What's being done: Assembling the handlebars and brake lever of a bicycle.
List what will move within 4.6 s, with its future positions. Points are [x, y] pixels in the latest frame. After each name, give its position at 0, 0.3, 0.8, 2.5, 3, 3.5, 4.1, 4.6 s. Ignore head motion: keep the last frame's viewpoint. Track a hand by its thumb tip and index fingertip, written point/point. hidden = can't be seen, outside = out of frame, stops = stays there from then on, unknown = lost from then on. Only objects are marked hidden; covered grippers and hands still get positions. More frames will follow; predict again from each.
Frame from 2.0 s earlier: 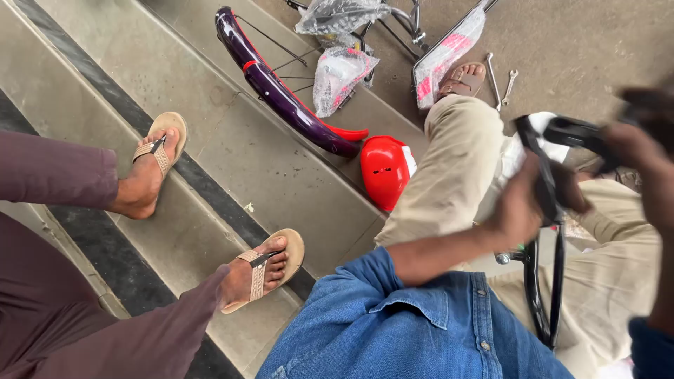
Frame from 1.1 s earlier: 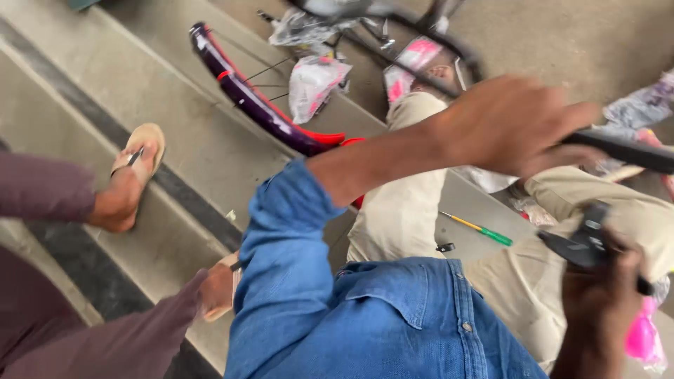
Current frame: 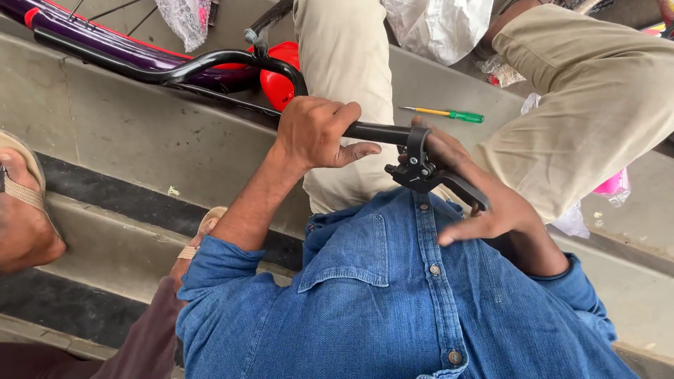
black bicycle handlebar: [253, 60] [250, 69] [222, 89] [278, 0] outside outside [317, 14] [235, 35]
black brake lever: [421, 171] [399, 155] [407, 149] hidden hidden hidden [499, 172] [439, 206]
left hand: [382, 154]/[344, 124] [416, 186]/[385, 131] [413, 157]/[379, 138] [486, 83]/[466, 81] [521, 101]/[529, 68] [551, 122]/[573, 95] [470, 149]/[459, 142] [391, 128]/[382, 131]
right hand: [449, 243]/[431, 140] [477, 231]/[406, 138] [414, 105]/[388, 119] unknown

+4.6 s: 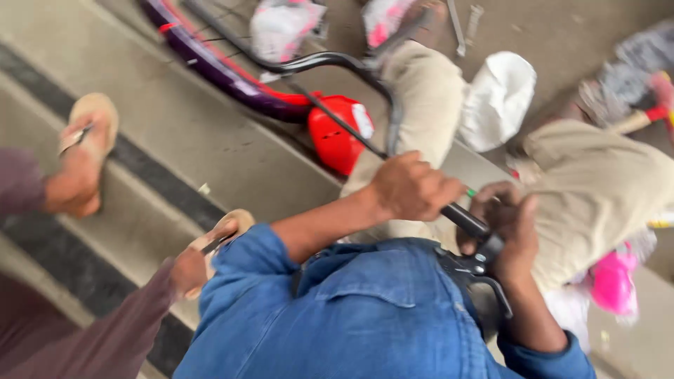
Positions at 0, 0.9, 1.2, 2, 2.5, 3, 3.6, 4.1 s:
black bicycle handlebar: [363, 74] [375, 148] [373, 154] [377, 166] [376, 164] [376, 167] [381, 170] [380, 172]
black brake lever: [476, 268] [437, 220] [426, 207] [417, 208] [408, 211] [415, 203] stops
left hand: [454, 189]/[445, 189] [421, 189]/[406, 192] [416, 197]/[401, 199] [420, 198]/[406, 206] [420, 199]/[408, 205] [425, 198]/[407, 206] [426, 197]/[407, 206] [422, 193]/[408, 201]
right hand: [540, 196]/[481, 192] [480, 187]/[436, 177] [459, 194]/[414, 173] [440, 213]/[400, 192] [423, 194]/[400, 192] [418, 201]/[401, 189] [408, 220]/[399, 191] [424, 205]/[425, 166]

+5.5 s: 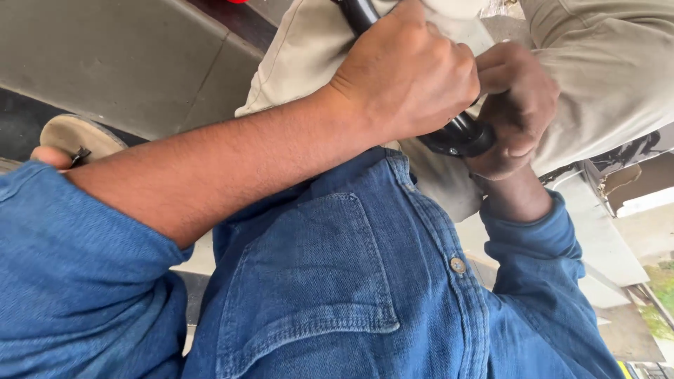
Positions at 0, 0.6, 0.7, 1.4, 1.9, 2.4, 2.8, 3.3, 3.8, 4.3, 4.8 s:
black bicycle handlebar: [360, 15] [465, 128] [377, 23] outside outside outside outside outside outside outside outside
black brake lever: [463, 142] [466, 146] [465, 150] [479, 146] [463, 145] [487, 148] [486, 141] [483, 139] [484, 129] [486, 132] [514, 130]
left hand: [450, 73]/[415, 85] [458, 65]/[426, 75] [461, 65]/[425, 77] [467, 61]/[432, 80] [467, 51]/[435, 68] [464, 55]/[433, 73] [462, 58]/[433, 76] [456, 55]/[429, 75] [457, 47]/[427, 76] [459, 63]/[433, 84] [488, 29]/[469, 37]
right hand: [530, 142]/[483, 81] [561, 169]/[485, 102] [559, 168]/[486, 105] [577, 146]/[491, 108] [578, 152]/[493, 96] [618, 169]/[504, 117] [601, 170]/[504, 116] [584, 130]/[505, 123] [569, 133]/[496, 110] [506, 149]/[493, 114] outside/[554, 94]

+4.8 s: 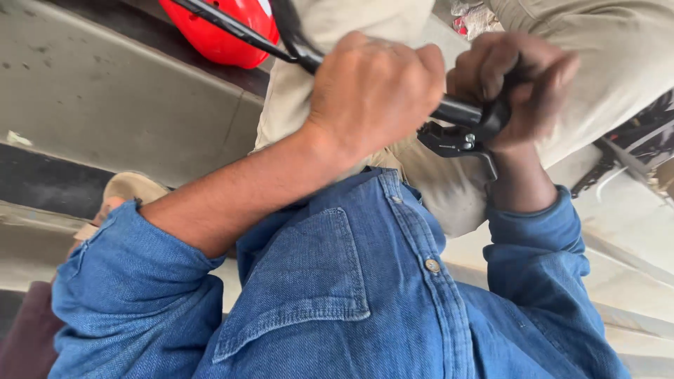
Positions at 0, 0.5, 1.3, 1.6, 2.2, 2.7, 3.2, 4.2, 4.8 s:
black bicycle handlebar: [300, 51] [351, 39] [361, 103] stops
black brake lever: [463, 139] [516, 124] [503, 121] [511, 99] [515, 92] [606, 105] [593, 110] [540, 186] [529, 173]
green and yellow screwdriver: hidden [604, 121] [604, 121] [604, 121] [476, 89] [430, 78] [393, 7] [525, 173] [519, 174]
left hand: [412, 65]/[398, 76] [518, 188]/[475, 213] [514, 151]/[487, 52] [509, 122]/[508, 68] [518, 128]/[511, 62] [581, 108]/[657, 75] [581, 125]/[636, 78] [505, 191]/[567, 165] [488, 179]/[564, 162]
right hand: [581, 83]/[496, 98] [634, 48]/[557, 77] [608, 23]/[527, 70] [619, 44]/[548, 68] [599, 72]/[581, 50] [395, 52]/[393, 48] outside [566, 198]/[535, 173] [556, 199]/[521, 173]

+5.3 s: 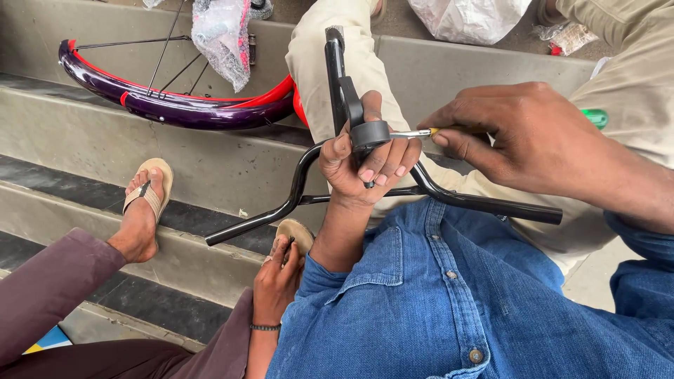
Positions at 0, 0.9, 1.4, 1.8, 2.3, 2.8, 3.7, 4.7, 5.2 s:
black brake lever: [365, 134] [359, 127] [367, 135] [376, 145] [382, 153] [357, 158] [369, 147] [369, 136] [377, 138]
green and yellow screwdriver: [442, 132] [499, 114] [495, 114] [499, 104] [501, 91] [503, 75] [478, 110] [470, 94] [468, 90]
left hand: [340, 142]/[371, 122] [337, 133]/[369, 108] [345, 141]/[376, 125] [358, 150]/[383, 137] [367, 163]/[394, 141] [344, 165]/[366, 149] [348, 150]/[378, 135] [345, 145]/[373, 120] [351, 142]/[377, 115]
right hand: [440, 144]/[430, 129] [444, 138]/[441, 111] [447, 142]/[444, 122] [457, 129]/[473, 119] [448, 105]/[473, 99] [428, 125]/[431, 112] [429, 128]/[438, 127] [430, 112]/[433, 99] [410, 69]/[391, 53]

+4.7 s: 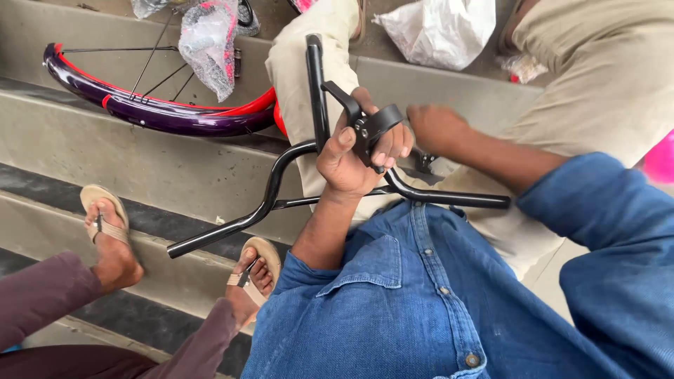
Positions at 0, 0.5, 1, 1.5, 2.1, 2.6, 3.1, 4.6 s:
black bicycle handlebar: [314, 145] [314, 145] [314, 145] [314, 145] [298, 132] [282, 115] hidden hidden
black brake lever: [369, 126] [374, 131] [389, 100] [428, 95] [522, 37] [535, 11] [520, 10] [506, 46]
left hand: [346, 133]/[372, 113] [351, 132]/[375, 112] [405, 103]/[397, 91] [431, 110]/[417, 63] [442, 173]/[415, 152] [226, 123]/[262, 95] unknown
right hand: [414, 129]/[417, 117] [399, 84]/[383, 70] [423, 118]/[416, 98] [418, 124]/[416, 121] [545, 17]/[515, 30] outside/[499, 2] [511, 20]/[492, 18] [517, 46]/[460, 54]

